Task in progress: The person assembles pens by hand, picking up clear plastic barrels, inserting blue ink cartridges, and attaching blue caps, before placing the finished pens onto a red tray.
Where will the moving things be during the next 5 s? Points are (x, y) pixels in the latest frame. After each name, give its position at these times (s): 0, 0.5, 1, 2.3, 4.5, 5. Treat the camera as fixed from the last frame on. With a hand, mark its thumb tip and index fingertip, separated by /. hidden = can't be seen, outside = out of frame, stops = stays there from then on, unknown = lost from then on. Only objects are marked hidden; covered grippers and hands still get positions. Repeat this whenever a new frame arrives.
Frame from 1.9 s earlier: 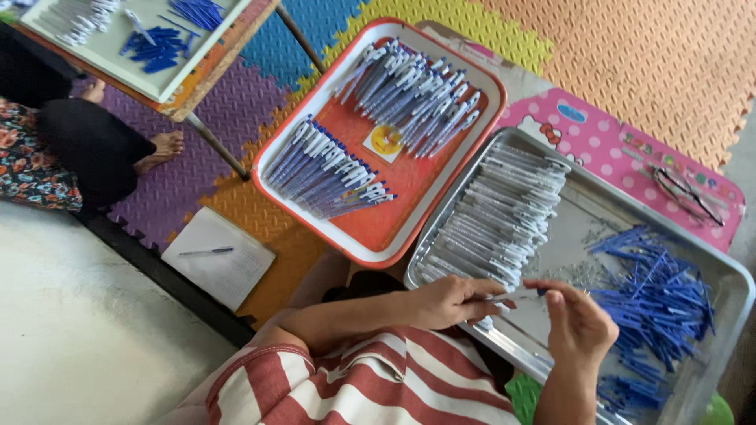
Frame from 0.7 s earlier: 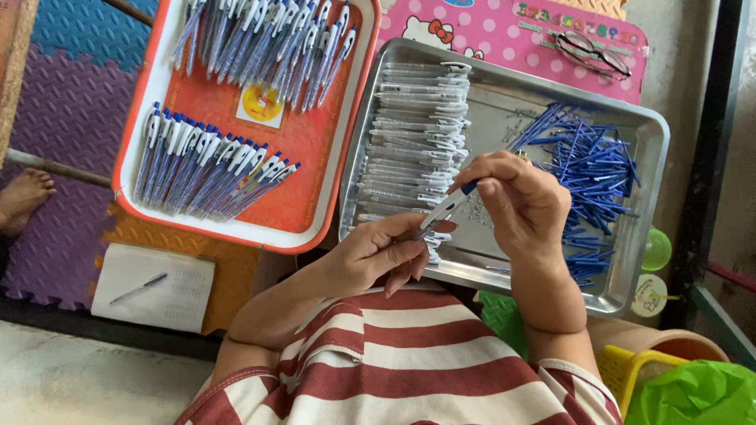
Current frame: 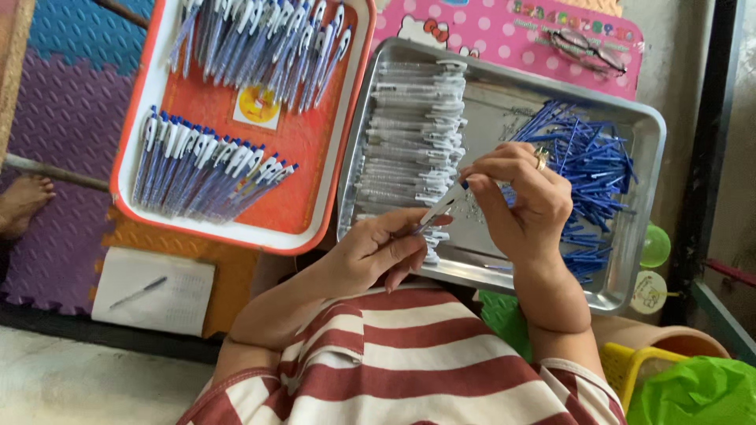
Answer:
clear pen with white clip and blue cap: (436, 211) (443, 208) (444, 205) (452, 210) (184, 31) hidden
left hand: (415, 240)/(442, 214) (420, 241)/(448, 221) (422, 239)/(451, 219) (432, 236)/(460, 214) (182, 69)/(189, 53) (220, 32)/outside
right hand: (467, 175)/(464, 174) (473, 165)/(475, 180) (476, 169)/(470, 179) (494, 189)/(470, 170) (471, 218)/(475, 166) (506, 221)/(511, 184)

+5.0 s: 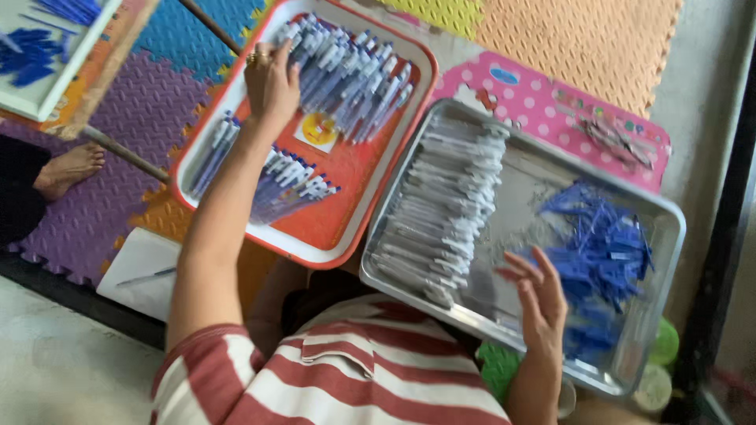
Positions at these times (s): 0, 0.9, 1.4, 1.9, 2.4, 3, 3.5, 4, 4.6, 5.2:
blue ink cartridge: hidden hidden hidden (613, 230) (585, 236) (545, 249) (488, 263) (523, 282) (535, 271) (533, 273)
left hand: (298, 66)/(295, 35) (493, 194)/(496, 191) (502, 185)/(500, 194) (511, 210)/(516, 211) (486, 237)/(489, 227) (474, 249)/(471, 231) (470, 259)/(480, 253) (447, 194)/(446, 195) (443, 193)/(458, 192) (449, 230)/(472, 233)
right hand: (523, 282)/(533, 248) (548, 296)/(539, 285) (583, 214)/(603, 199) (615, 224)/(613, 219) (594, 240)/(593, 233) (547, 255)/(558, 249) (477, 265)/(475, 260) (528, 286)/(528, 277) (536, 273)/(539, 270) (523, 268)/(526, 266)

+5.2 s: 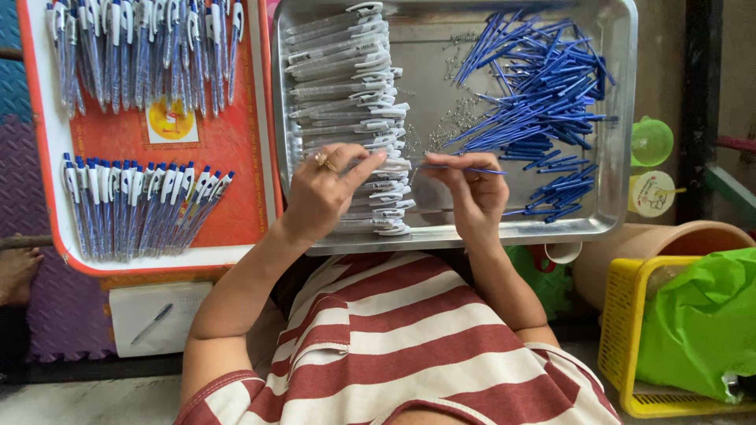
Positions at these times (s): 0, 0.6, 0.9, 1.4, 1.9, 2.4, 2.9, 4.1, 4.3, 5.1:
clear pen barrel with white clip: (369, 163) (358, 216) (351, 220) (362, 208) (381, 202) (398, 227) (412, 219) (420, 212) (416, 212) (423, 211)
blue pen cap plunger: hidden hidden hidden (514, 169) (424, 219) (451, 199) (436, 197) (450, 184) (445, 181) (451, 187)
left hand: (360, 164)/(382, 158) (358, 234)/(359, 216) (353, 230)/(353, 213) (364, 225)/(366, 206) (401, 214)/(396, 197) (407, 235)/(410, 215) (412, 241)/(418, 224) (415, 239)/(426, 223) (413, 238)/(424, 223) (419, 239)/(427, 219)
right hand: (450, 170)/(454, 165) (371, 219)/(363, 183) (502, 163)/(501, 158) (521, 173)/(522, 170) (428, 227)/(431, 218) (468, 197)/(467, 187) (443, 191)/(438, 188) (457, 188)/(418, 175) (446, 184)/(419, 169) (441, 226)/(413, 175)

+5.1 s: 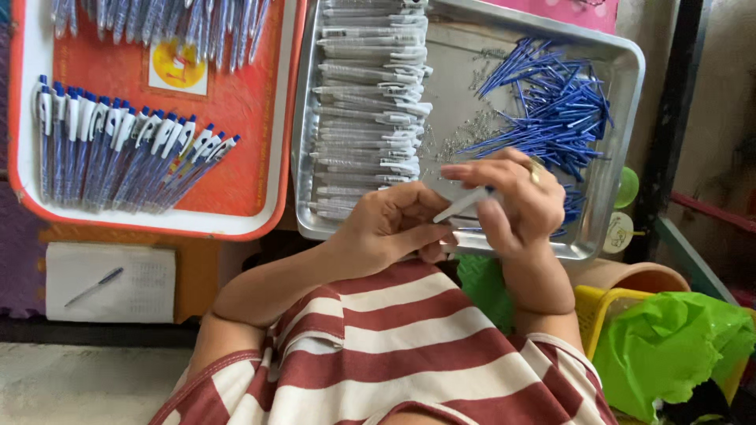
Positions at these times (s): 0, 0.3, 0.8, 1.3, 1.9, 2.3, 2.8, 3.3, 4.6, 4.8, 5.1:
clear pen barrel with white clip: (456, 208) (451, 192) (429, 184) (426, 196) (421, 196) (419, 213) (425, 201) outside hidden hidden hidden
blue pen cap plunger: (489, 189) (482, 171) (456, 161) (455, 167) (454, 173) (454, 198) hidden hidden hidden hidden hidden
left hand: (443, 235)/(453, 216) (426, 223)/(434, 204) (410, 210)/(422, 194) (406, 214)/(415, 201) (408, 216)/(417, 194) (404, 220)/(417, 192) (410, 223)/(418, 205) outside (405, 56)/(422, 56) (444, 69)/(447, 76) (438, 73)/(438, 79)
right hand: (482, 223)/(455, 171) (428, 207)/(444, 136) (419, 194)/(407, 168) (458, 176)/(418, 193) (410, 201)/(409, 186) (457, 196)/(417, 219) (416, 207)/(415, 183) (480, 212)/(485, 188) (458, 226)/(447, 217) stops

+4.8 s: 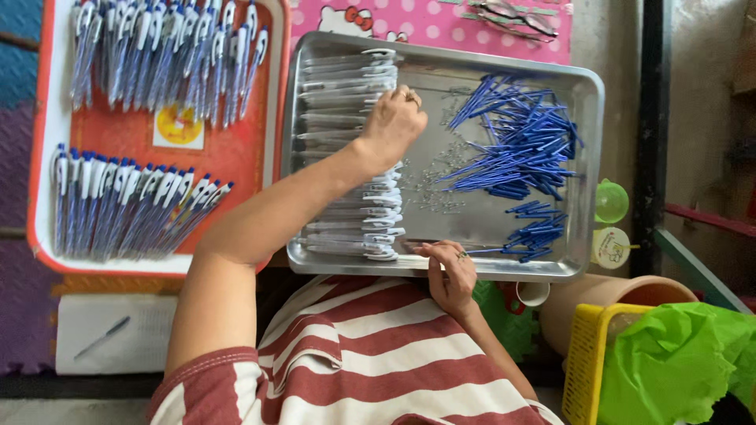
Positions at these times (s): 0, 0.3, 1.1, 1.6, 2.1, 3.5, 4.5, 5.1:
blue ink cartridge: hidden hidden hidden hidden hidden (423, 156) (488, 218) (396, 227)
left hand: (413, 114)/(416, 120) (409, 118)/(410, 122) (412, 111)/(413, 117) (413, 117)/(409, 124) (420, 125)/(424, 119) (263, 207)/(252, 195) (321, 244)/(316, 234) (326, 252)/(312, 237)
right hand: (432, 256)/(422, 248) (430, 258)/(421, 250) (472, 227)/(466, 222) (466, 227)/(459, 221) (466, 174)/(459, 168) (443, 146)/(448, 130) (458, 223)/(443, 219) (383, 235)/(399, 227)

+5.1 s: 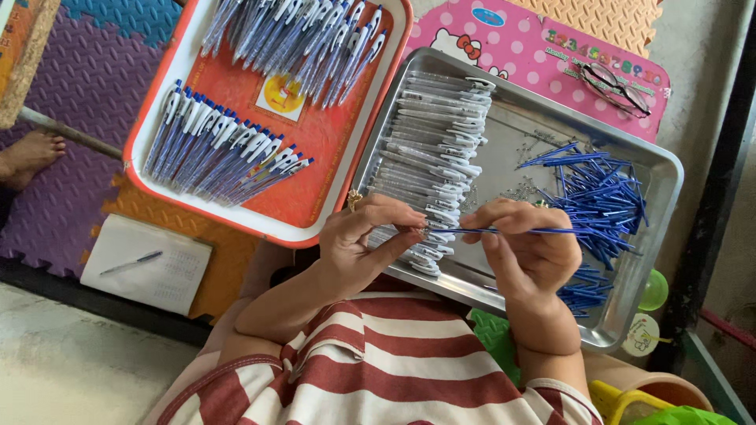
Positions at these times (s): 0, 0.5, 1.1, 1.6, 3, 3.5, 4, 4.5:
blue ink cartridge: (502, 231) (417, 186) (492, 170) (559, 160) (554, 177) hidden hidden hidden
clear pen barrel with white clip: hidden hidden hidden hidden (470, 159) (463, 208) (435, 200) (390, 190)
left hand: (422, 236)/(419, 217) (389, 194)/(386, 174) (9, 82)/(2, 78) (396, 104)/(406, 99) (463, 156)/(483, 156) (458, 220)/(469, 200) (431, 208)/(440, 188) (390, 200)/(391, 179)
right hand: (484, 236)/(504, 233) (416, 187)/(417, 182) (487, 174)/(485, 168) (569, 165)/(568, 158) (548, 176)/(552, 171) (500, 194)/(511, 160) (572, 209)/(556, 172) (698, 307)/(686, 298)

